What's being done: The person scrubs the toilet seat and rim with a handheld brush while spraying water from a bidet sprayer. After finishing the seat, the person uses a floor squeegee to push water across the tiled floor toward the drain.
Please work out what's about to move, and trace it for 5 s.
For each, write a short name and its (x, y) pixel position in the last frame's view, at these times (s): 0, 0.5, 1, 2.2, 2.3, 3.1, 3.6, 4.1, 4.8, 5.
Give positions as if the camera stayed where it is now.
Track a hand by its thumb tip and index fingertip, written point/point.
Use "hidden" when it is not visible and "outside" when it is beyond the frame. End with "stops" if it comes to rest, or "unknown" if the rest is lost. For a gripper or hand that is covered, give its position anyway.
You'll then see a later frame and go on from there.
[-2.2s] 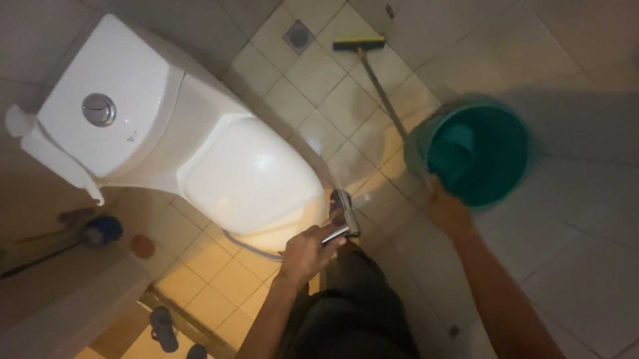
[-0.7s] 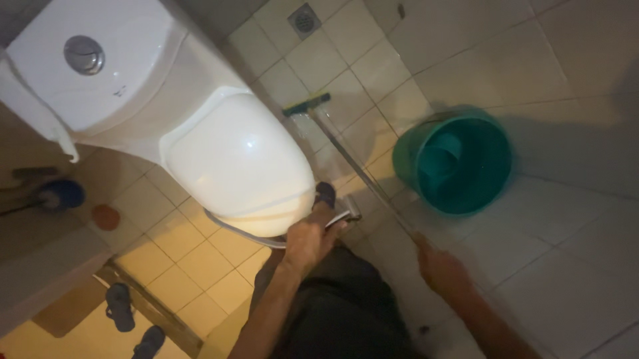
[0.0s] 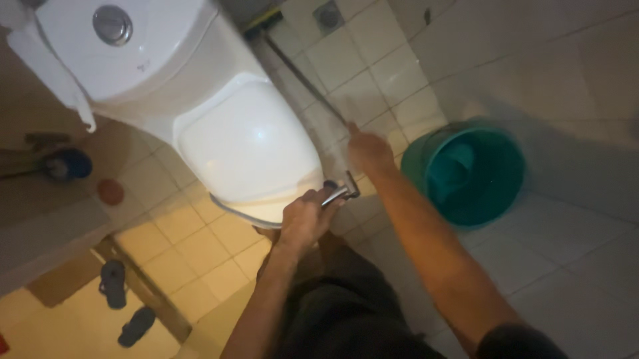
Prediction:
long-handled yellow and green floor squeegee: (302, 77) (353, 163) (322, 95) (347, 94) (348, 86) (375, 156) (377, 101) (373, 173) (394, 78) (392, 100)
chrome bidet sprayer with hose: (338, 193) (350, 195) (344, 195) (344, 198) (345, 198) (347, 198) (347, 195) (349, 203) (346, 201) (346, 198)
left hand: (341, 202)/(331, 190) (351, 206)/(344, 194) (347, 205)/(340, 192) (345, 205)/(338, 197) (345, 207)/(340, 198) (349, 206)/(345, 196) (348, 204)/(342, 195) (350, 210)/(345, 198) (342, 209)/(340, 196) (345, 207)/(339, 197)
right hand: (358, 143)/(355, 121) (406, 268)/(411, 251) (365, 177)/(373, 153) (392, 174)/(397, 158) (392, 164)/(395, 139) (416, 247)/(419, 249) (404, 191)/(415, 176) (404, 271)/(412, 259) (410, 152)/(420, 140) (404, 185)/(411, 174)

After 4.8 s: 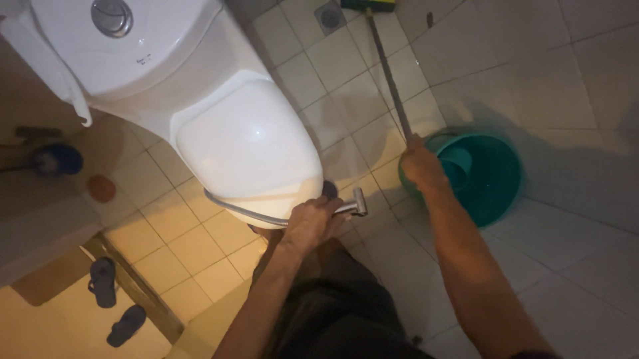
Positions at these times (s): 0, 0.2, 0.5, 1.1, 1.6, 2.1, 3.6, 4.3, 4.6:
long-handled yellow and green floor squeegee: (387, 72) (386, 95) (382, 176) (338, 91) (354, 139) (379, 191) (364, 160) (333, 127) (379, 203)
chrome bidet sprayer with hose: (347, 207) (347, 205) (347, 207) (338, 210) (334, 207) (333, 208) (327, 199) stops
left hand: (345, 216)/(341, 202) (348, 215)/(340, 204) (347, 216)/(343, 202) (337, 220)/(333, 208) (335, 215)/(329, 205) (333, 216)/(331, 206) (331, 205)/(325, 197) stops
right hand: (409, 148)/(418, 134) (405, 183)/(411, 170) (421, 278)/(428, 263) (382, 171)/(386, 155) (401, 224)/(405, 211) (439, 277)/(440, 300) (419, 257)/(424, 247) (386, 215)/(382, 198) (425, 300)/(430, 280)

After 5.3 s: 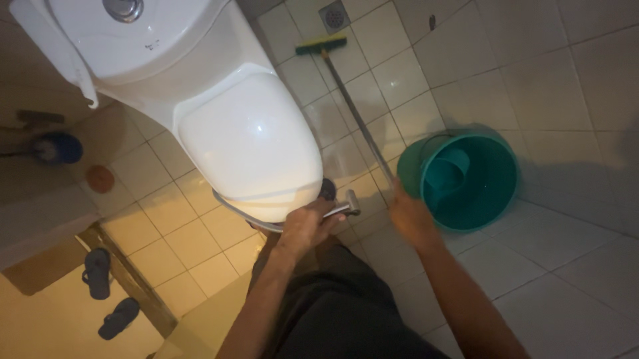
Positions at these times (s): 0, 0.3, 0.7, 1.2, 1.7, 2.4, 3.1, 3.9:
long-handled yellow and green floor squeegee: (354, 112) (384, 197) (401, 156) (399, 141) (389, 140) (380, 156) (374, 127) (357, 110)
chrome bidet sprayer with hose: (340, 209) (349, 208) (358, 224) (357, 221) (359, 228) (353, 227) (349, 228) (322, 214)
left hand: (342, 219)/(337, 208) (349, 218)/(345, 204) (358, 233)/(353, 220) (358, 232)/(351, 218) (359, 235)/(355, 222) (352, 237)/(345, 224) (349, 236)/(343, 222) (322, 223)/(319, 213)
right hand: (396, 202)/(403, 185) (420, 307)/(427, 284) (416, 259)/(425, 244) (421, 237)/(422, 236) (416, 235)/(423, 226) (419, 265)/(426, 250) (409, 225)/(410, 218) (386, 192)/(388, 181)

